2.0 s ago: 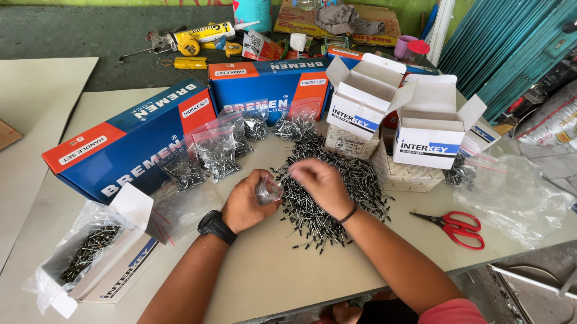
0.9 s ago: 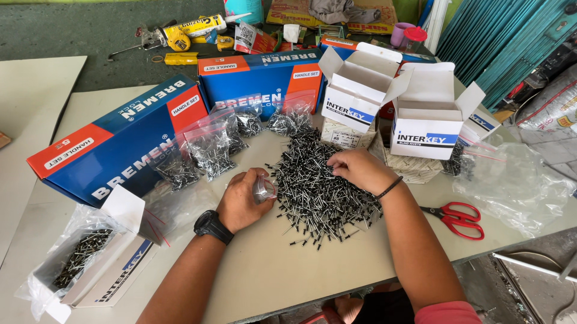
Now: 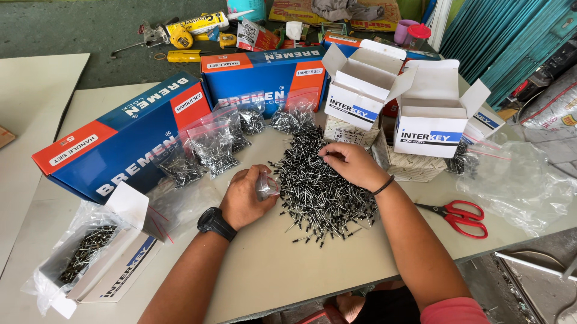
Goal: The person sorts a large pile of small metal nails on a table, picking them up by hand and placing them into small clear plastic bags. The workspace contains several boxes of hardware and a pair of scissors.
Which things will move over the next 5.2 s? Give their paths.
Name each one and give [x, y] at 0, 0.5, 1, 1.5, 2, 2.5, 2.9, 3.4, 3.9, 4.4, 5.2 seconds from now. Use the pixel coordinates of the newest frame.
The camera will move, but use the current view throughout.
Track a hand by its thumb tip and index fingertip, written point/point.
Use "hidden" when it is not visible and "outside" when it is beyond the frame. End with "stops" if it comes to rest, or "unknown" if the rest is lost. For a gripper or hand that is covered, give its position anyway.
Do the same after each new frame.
right hand: [327, 158]/[322, 155] [323, 153]/[320, 139] [317, 144]/[318, 135] [323, 170]/[321, 165] [328, 154]/[325, 142] [297, 166]/[289, 157] [323, 164]/[324, 164] [328, 156]/[325, 158] [315, 154]/[311, 153] [308, 164]/[304, 154] [311, 154]/[308, 151]

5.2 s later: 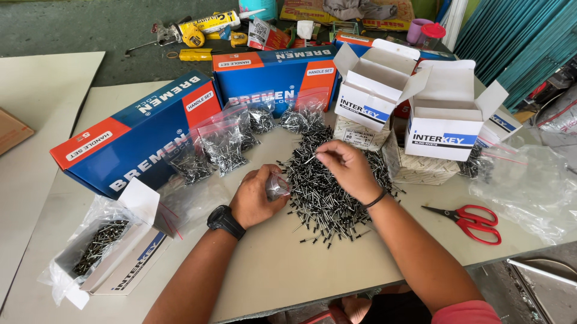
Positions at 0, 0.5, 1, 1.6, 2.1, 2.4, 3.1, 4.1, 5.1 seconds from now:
right hand: [320, 154]/[316, 151] [328, 169]/[325, 166] [326, 170]/[326, 170] [333, 161]/[331, 155] [296, 176]/[288, 168] [330, 170]/[327, 167] [318, 163]/[310, 157] [331, 152]/[326, 147] [332, 162]/[331, 161]

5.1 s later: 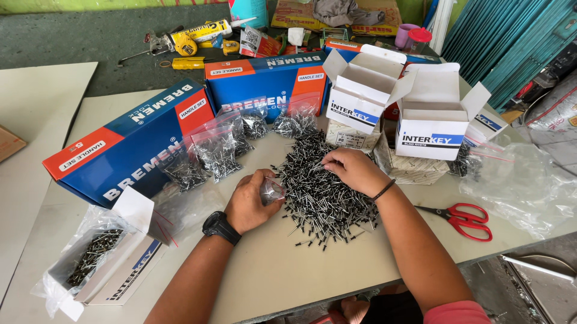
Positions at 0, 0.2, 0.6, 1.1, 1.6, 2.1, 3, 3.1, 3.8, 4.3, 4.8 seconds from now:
right hand: [325, 165]/[324, 164] [323, 161]/[319, 160] [295, 176]/[285, 172] [324, 178]/[323, 172] [327, 180]/[326, 180] [328, 179]/[327, 174] [346, 168]/[341, 168] [346, 171]/[342, 171] [272, 184]/[268, 179] [354, 193]/[355, 184] [364, 170]/[362, 165]

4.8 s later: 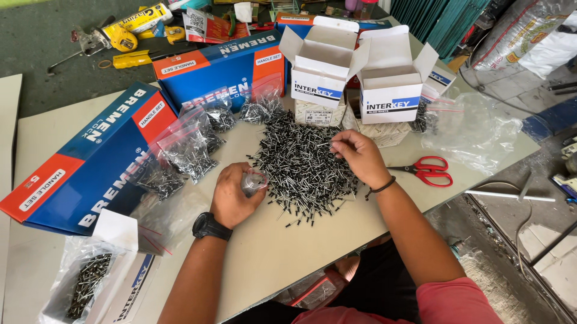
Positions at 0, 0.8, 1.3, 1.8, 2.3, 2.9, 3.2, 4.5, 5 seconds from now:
right hand: [335, 144]/[333, 140] [315, 180]/[310, 165] [318, 170]/[315, 166] [318, 172]/[314, 165] [313, 160]/[305, 153] [303, 165]/[294, 150] [300, 155]/[301, 156] [305, 155]/[301, 145] [306, 140]/[305, 138]

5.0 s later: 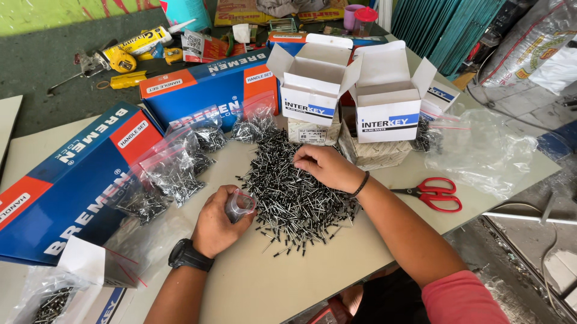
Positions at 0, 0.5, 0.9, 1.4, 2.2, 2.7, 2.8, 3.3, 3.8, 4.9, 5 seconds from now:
right hand: [296, 162]/[295, 160] [262, 178]/[258, 176] [285, 191]/[282, 182] [291, 165]/[288, 167] [288, 183]/[285, 179] [291, 169]/[284, 169] [292, 162]/[282, 161] [270, 172]/[259, 158] [296, 164]/[294, 164] [300, 177]/[297, 176] [303, 168]/[299, 166]

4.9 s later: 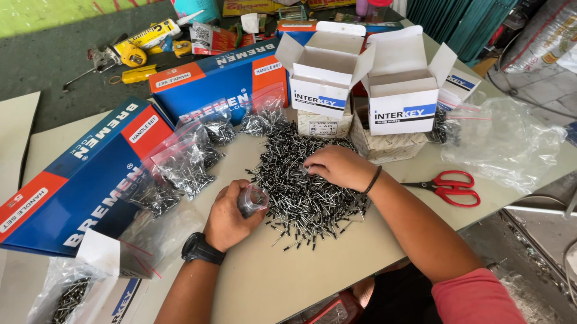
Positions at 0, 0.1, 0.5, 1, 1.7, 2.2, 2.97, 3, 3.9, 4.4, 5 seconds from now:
small clear plastic bag: [252, 200] [253, 199] [253, 199] [253, 199] [252, 200] [252, 199] [233, 190] [235, 190] [235, 196] [247, 195] [251, 188]
left hand: [265, 210]/[250, 185] [265, 210]/[251, 185] [266, 211]/[251, 186] [268, 211]/[252, 185] [265, 211]/[251, 187] [265, 213]/[250, 187] [251, 193]/[230, 176] [253, 195]/[232, 176] [256, 199]/[220, 164] [262, 207]/[231, 163] [267, 203]/[244, 181]
right hand: [309, 169]/[306, 169] [312, 161]/[308, 158] [309, 148]/[301, 146] [293, 160]/[283, 145] [309, 156]/[308, 157] [296, 171]/[288, 158] [303, 173]/[302, 170] [304, 174]/[302, 170] [282, 159]/[276, 151] [305, 167]/[301, 164] [311, 166]/[306, 164]

